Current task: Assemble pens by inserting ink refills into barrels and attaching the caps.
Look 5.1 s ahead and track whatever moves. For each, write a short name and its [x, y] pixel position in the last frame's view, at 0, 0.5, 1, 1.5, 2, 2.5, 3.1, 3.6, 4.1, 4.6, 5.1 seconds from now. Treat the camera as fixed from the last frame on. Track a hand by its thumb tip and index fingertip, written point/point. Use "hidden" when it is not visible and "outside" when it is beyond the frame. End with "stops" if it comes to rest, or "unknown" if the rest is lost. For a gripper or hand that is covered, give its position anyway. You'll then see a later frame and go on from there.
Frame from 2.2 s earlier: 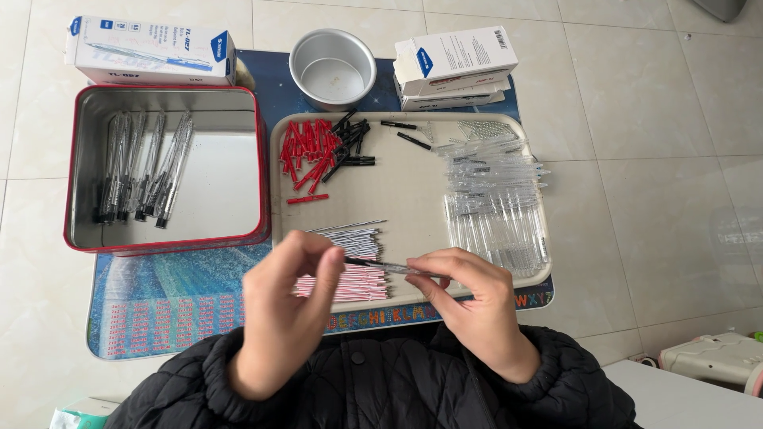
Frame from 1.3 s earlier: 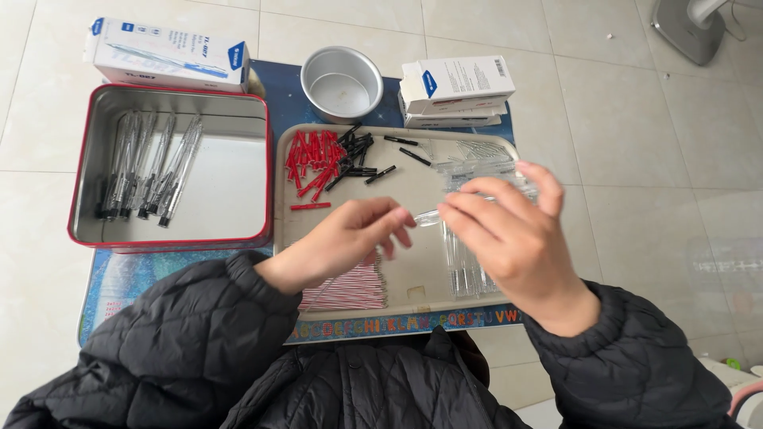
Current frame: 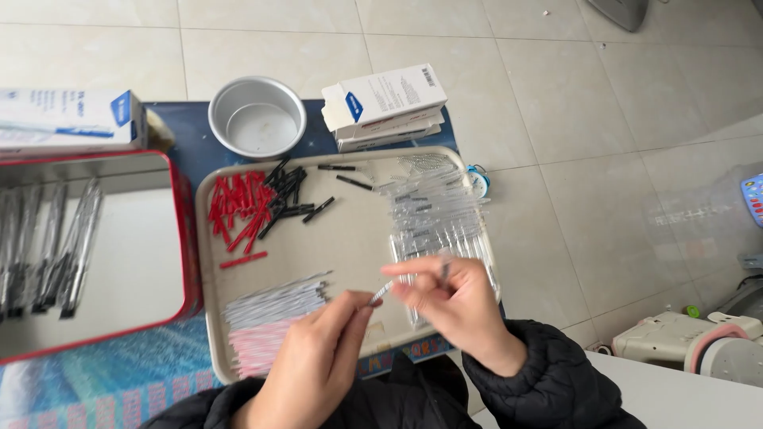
clear pen barrel: [445, 274] [444, 235] [401, 139] [401, 162] [432, 138] [471, 228] [470, 289] [433, 290] [424, 287] [429, 283] [438, 294]
black-striped ink refill: [377, 296] [358, 313] [348, 315] [344, 318] [342, 305] [394, 317] [379, 308] [372, 296] [376, 289] [383, 286] [416, 297]
small metal spring: hidden hidden hidden hidden [401, 167] [422, 271] [397, 296] [392, 293] [392, 287] [394, 284] hidden
left hand: [368, 316]/[377, 308] [364, 320]/[365, 302] [357, 318]/[355, 306] [355, 320]/[353, 310] [339, 317]/[356, 297] [385, 343]/[412, 310] [371, 324]/[391, 301] [340, 312]/[373, 282] [350, 305]/[375, 276] [349, 298]/[376, 272] [441, 354]/[444, 294]
right hand: [393, 290]/[383, 273] [409, 250]/[405, 246] [377, 169]/[394, 169] [405, 181]/[412, 185] [396, 166]/[405, 177] [420, 266]/[425, 275] [458, 326]/[416, 272] [426, 296]/[417, 282] [418, 294]/[412, 275] [420, 292]/[414, 271] [407, 302]/[406, 295]

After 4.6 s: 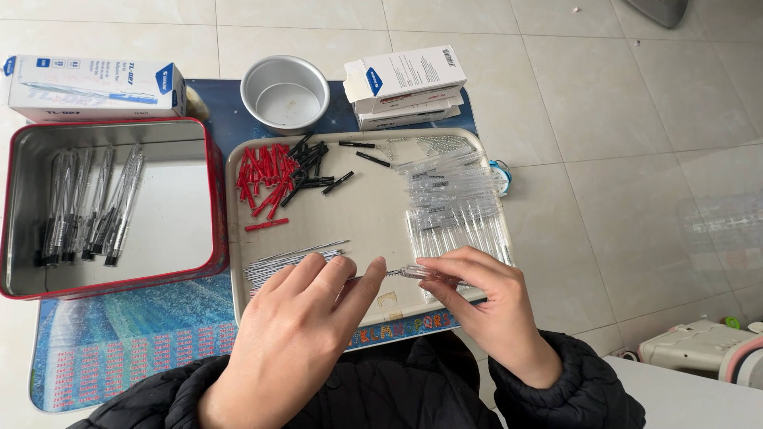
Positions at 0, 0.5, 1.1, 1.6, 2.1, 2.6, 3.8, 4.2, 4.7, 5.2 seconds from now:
clear pen barrel: [432, 274] [442, 287] [435, 269] [424, 257] [407, 270] [399, 274] [65, 230] hidden hidden hidden
black pen cap with clip: [337, 182] [337, 182] [337, 182] [376, 257] [384, 272] [384, 276] [60, 247] hidden hidden hidden
black-striped ink refill: [384, 274] [417, 287] hidden hidden hidden hidden hidden hidden hidden hidden
clear pen barrel: hidden hidden hidden hidden hidden [398, 244] [398, 244] [398, 244] [387, 242] [358, 249]
black-striped ink refill: [303, 249] [303, 249] [303, 249] [303, 249] [303, 249] [303, 249] [303, 249] [303, 249] [305, 248] [283, 232]
left hand: [350, 285]/[378, 260] [438, 343]/[441, 282] [291, 201]/[309, 197] [348, 256]/[352, 270] [369, 268]/[362, 267] [367, 264]/[380, 251] [87, 214]/[70, 221] [275, 252]/[277, 247] [278, 256]/[286, 249] [271, 247]/[280, 253]
right hand: [423, 283]/[417, 262] [410, 293]/[409, 286] [421, 279]/[429, 261] [413, 266]/[423, 251] [394, 275]/[403, 262] [387, 284]/[402, 271] [451, 247]/[453, 235] [422, 264]/[423, 260] [410, 258]/[416, 259] [400, 259]/[402, 255]

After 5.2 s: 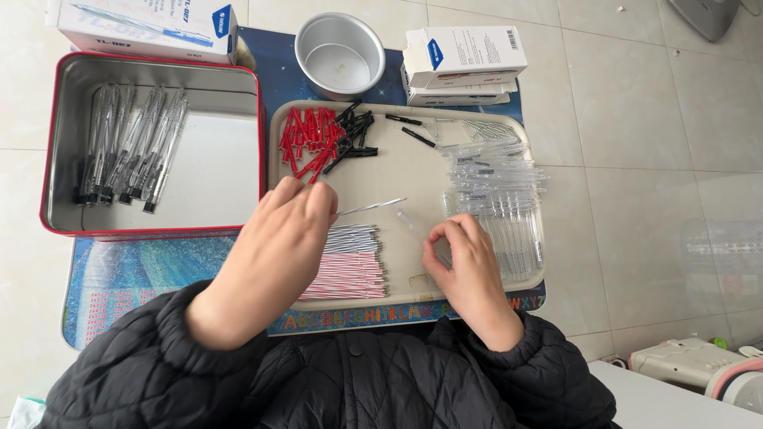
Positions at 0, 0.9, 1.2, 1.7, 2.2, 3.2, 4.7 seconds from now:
clear pen barrel: [417, 234] [492, 254] [506, 255] [488, 230] [439, 247] [440, 256] [387, 252]
black-striped ink refill: [361, 209] [424, 232] hidden hidden hidden hidden hidden
black pen cap with clip: [333, 163] [333, 163] [343, 172] [366, 191] [398, 219] [396, 232] [377, 241]
left hand: [310, 219]/[319, 226] [401, 228]/[399, 228] [486, 249]/[503, 140] [300, 168]/[311, 162] [368, 208]/[367, 215] [388, 242]/[377, 222] [400, 259]/[369, 189]
right hand: [430, 246]/[433, 243] [460, 257]/[443, 239] [460, 259]/[447, 238] [463, 260]/[446, 237] [435, 263]/[412, 238] [427, 269]/[405, 239] [407, 270]/[398, 226]

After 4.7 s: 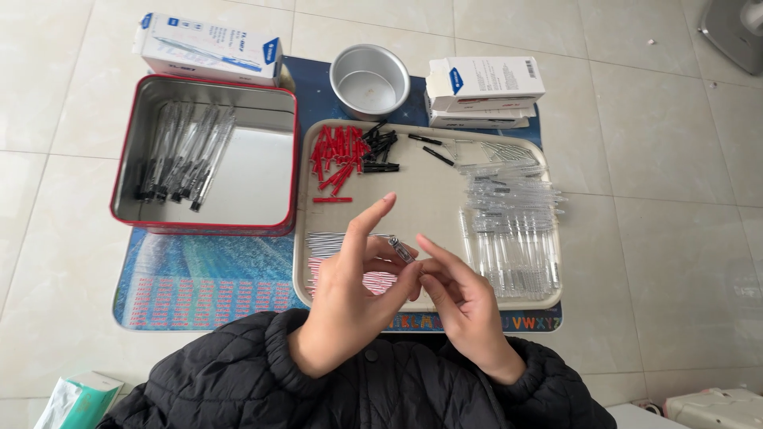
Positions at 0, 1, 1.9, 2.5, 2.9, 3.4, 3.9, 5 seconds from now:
clear pen barrel: [405, 254] [165, 171] stops
black pen cap with clip: [397, 247] hidden [159, 198] stops
clear pen barrel: [470, 250] [470, 250] [481, 280] [486, 254] [497, 256] stops
black-striped ink refill: hidden [357, 237] [357, 237] [417, 264] [416, 265] [423, 263] [436, 259] [469, 258]
left hand: [417, 268]/[392, 200] [171, 176]/[152, 181] [321, 238]/[332, 247] [374, 282]/[371, 284] [375, 277]/[393, 273] [390, 273]/[409, 262] [416, 276]/[425, 265] [360, 188]/[376, 191]
right hand: [424, 280]/[418, 238] [459, 257]/[475, 262] [480, 282]/[472, 286] [495, 256]/[488, 247] [500, 259]/[498, 248] [501, 258]/[499, 249] [499, 258]/[498, 248] [494, 264]/[493, 247]

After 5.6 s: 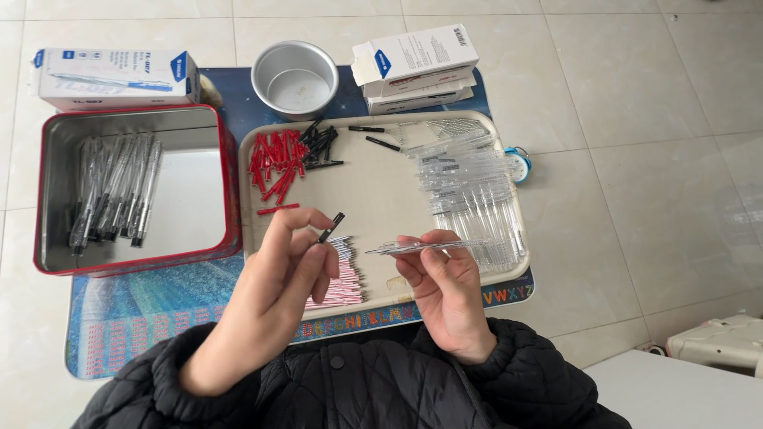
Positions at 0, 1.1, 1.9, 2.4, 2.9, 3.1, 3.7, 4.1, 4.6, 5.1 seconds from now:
clear pen barrel: [432, 247] [434, 260] [431, 256] [424, 263] [417, 263] [420, 259] [415, 271] [401, 282] [412, 268] [400, 289]
black-striped ink refill: [411, 249] [409, 262] [428, 258] [424, 263] [418, 263] [422, 259] [417, 270] [403, 282] [413, 268] [404, 287]
black pen cap with clip: [330, 228] [334, 250] [351, 280] [347, 279] [342, 280] [357, 277] [373, 275] [341, 283] [376, 279] [340, 295]
left hand: [318, 252]/[327, 233] [355, 267]/[350, 276] [348, 291]/[339, 286] [351, 284]/[346, 286] [361, 287]/[357, 268] [336, 288]/[357, 270] [353, 277]/[365, 265] [372, 284]/[369, 277] [356, 289]/[373, 265] [366, 290]/[360, 274]
right hand: [425, 255]/[423, 242] [412, 268]/[414, 258] [425, 266]/[423, 250] [414, 274]/[414, 259] [406, 274]/[405, 262] [420, 268]/[416, 254] [397, 280]/[396, 271] [384, 289]/[382, 282] [404, 279]/[400, 267] [381, 294]/[379, 290]

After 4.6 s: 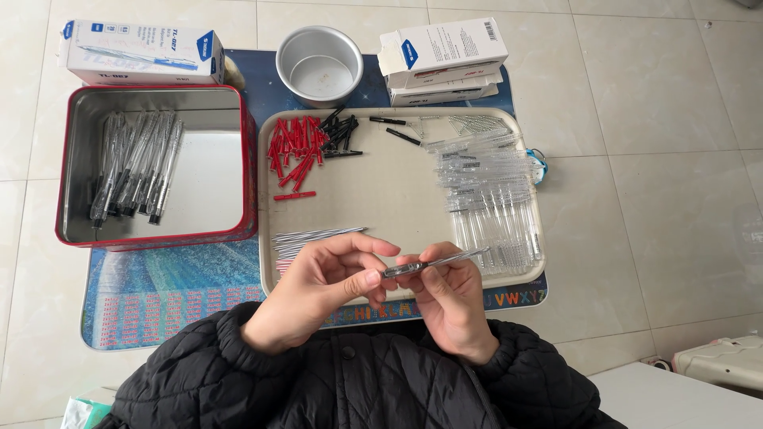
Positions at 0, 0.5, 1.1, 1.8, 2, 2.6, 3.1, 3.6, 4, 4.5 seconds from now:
clear pen barrel: [435, 262] [423, 282] [110, 199] hidden hidden hidden hidden hidden hidden hidden
black-striped ink refill: [435, 262] [423, 282] hidden hidden hidden hidden hidden hidden hidden hidden
black pen cap with clip: [399, 271] [364, 283] [105, 212] hidden hidden hidden hidden hidden hidden hidden
clear pen barrel: hidden hidden hidden [460, 249] [460, 249] [460, 249] [460, 249] [456, 245] [438, 240] [476, 247]
black-striped ink refill: hidden hidden hidden hidden hidden [328, 235] [329, 237] [334, 238] [336, 235] [369, 250]
left hand: [380, 278]/[397, 256] [389, 281]/[384, 264] [116, 194]/[99, 200] [273, 261]/[287, 261] [282, 256]/[288, 258] [293, 246]/[283, 249] [293, 244]/[281, 257] [300, 250]/[290, 258] [308, 249]/[296, 260] [327, 269]/[325, 268]
right hand: [426, 273]/[422, 260] [403, 286]/[401, 281] [481, 237]/[485, 234] [481, 249]/[482, 243] [483, 258]/[489, 257] [524, 257]/[530, 261] [456, 266]/[472, 275] [445, 272]/[461, 278] [444, 277]/[455, 258] [450, 263]/[446, 257]

